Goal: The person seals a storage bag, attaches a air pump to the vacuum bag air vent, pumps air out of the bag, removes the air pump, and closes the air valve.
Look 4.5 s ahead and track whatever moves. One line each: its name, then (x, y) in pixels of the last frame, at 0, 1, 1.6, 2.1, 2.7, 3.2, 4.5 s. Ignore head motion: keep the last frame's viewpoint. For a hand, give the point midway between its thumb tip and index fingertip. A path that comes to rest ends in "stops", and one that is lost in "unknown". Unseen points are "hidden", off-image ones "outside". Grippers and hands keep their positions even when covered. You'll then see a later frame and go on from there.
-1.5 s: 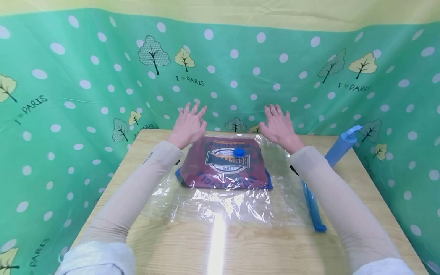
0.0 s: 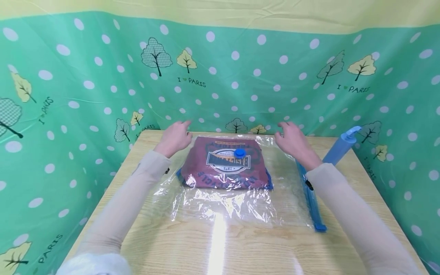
left hand: (187, 126) (157, 158) (157, 164) (158, 165) (159, 170) (161, 170) (152, 169)
right hand: (277, 128) (307, 168) (308, 176) stops

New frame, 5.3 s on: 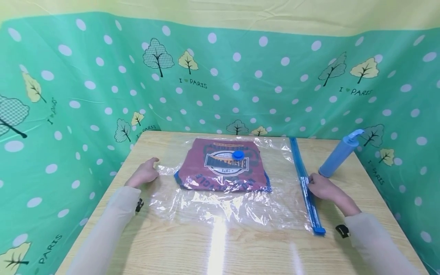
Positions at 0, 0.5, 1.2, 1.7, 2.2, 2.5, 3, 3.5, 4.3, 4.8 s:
clear vacuum storage bag with folded maroon shirt: (230, 176) (227, 176) (223, 176) (221, 176) (218, 176) (213, 176) (207, 176) (203, 176) (195, 174) (194, 174)
small blue zipper slider clip: (319, 230) (315, 230) (311, 229) (306, 229) (303, 228) (297, 228) (289, 227) (284, 226) (273, 226) (271, 225)
left hand: (152, 167) (149, 168) (145, 168) (142, 172) (139, 172) (134, 172) (127, 173) (123, 172) (115, 169) (115, 169)
right hand: (309, 184) (307, 185) (302, 188) (300, 189) (296, 189) (291, 189) (283, 189) (278, 188) (269, 188) (268, 187)

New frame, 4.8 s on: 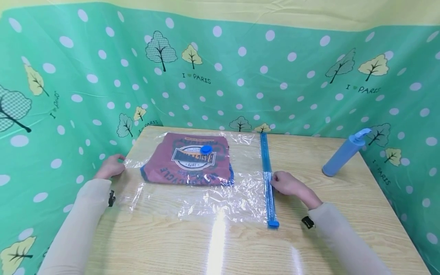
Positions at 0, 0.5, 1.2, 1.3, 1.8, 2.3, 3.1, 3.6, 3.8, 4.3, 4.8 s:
small blue zipper slider clip: (273, 224) (273, 224) (274, 222) (274, 221) (274, 218) (271, 211) (263, 194) (262, 181) (260, 178) (257, 177) (257, 176)
left hand: (117, 164) (119, 158) (155, 155) (163, 156) (210, 167) (244, 195) (261, 199) (257, 186) (255, 182) (252, 178) (251, 179)
right hand: (271, 186) (273, 200) (272, 198) (271, 198) (269, 193) (269, 186) (267, 170) (267, 166) (266, 165) (251, 181) (250, 180)

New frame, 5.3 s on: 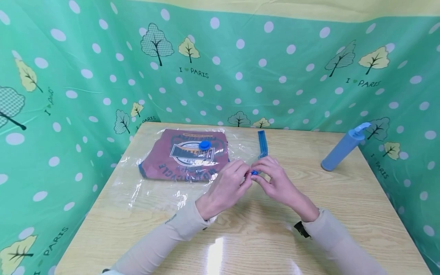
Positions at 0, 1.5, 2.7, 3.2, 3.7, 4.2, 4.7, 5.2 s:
small blue zipper slider clip: (254, 173) (254, 173) (258, 170) (257, 170) (257, 169) (258, 166) stops
right hand: (248, 176) (249, 175) (252, 172) (254, 172) (253, 172) (254, 169) stops

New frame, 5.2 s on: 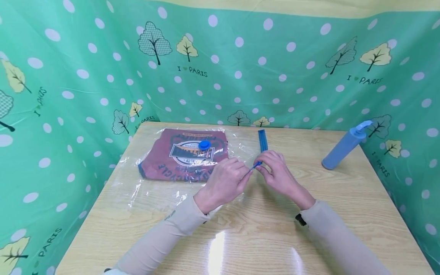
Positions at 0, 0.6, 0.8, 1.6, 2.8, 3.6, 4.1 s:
small blue zipper slider clip: (258, 163) (261, 160) (262, 160) (260, 154) (262, 151) (264, 147) (265, 147)
right hand: (254, 166) (258, 162) (258, 162) (256, 157) (259, 153) (262, 149) (261, 149)

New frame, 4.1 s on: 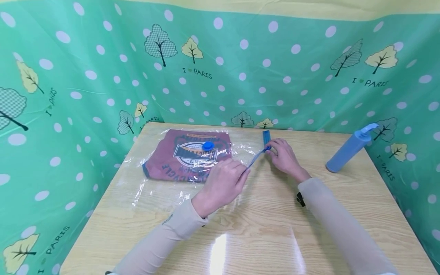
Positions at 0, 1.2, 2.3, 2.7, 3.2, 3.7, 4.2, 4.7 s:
small blue zipper slider clip: (268, 148) (269, 142) (269, 136) stops
left hand: (245, 174) (248, 173) (244, 170) (241, 169) (242, 165) (255, 168) (267, 179) (273, 192)
right hand: (265, 150) (266, 144) (266, 138) (266, 137) (267, 133) (270, 142) (272, 155) (273, 161)

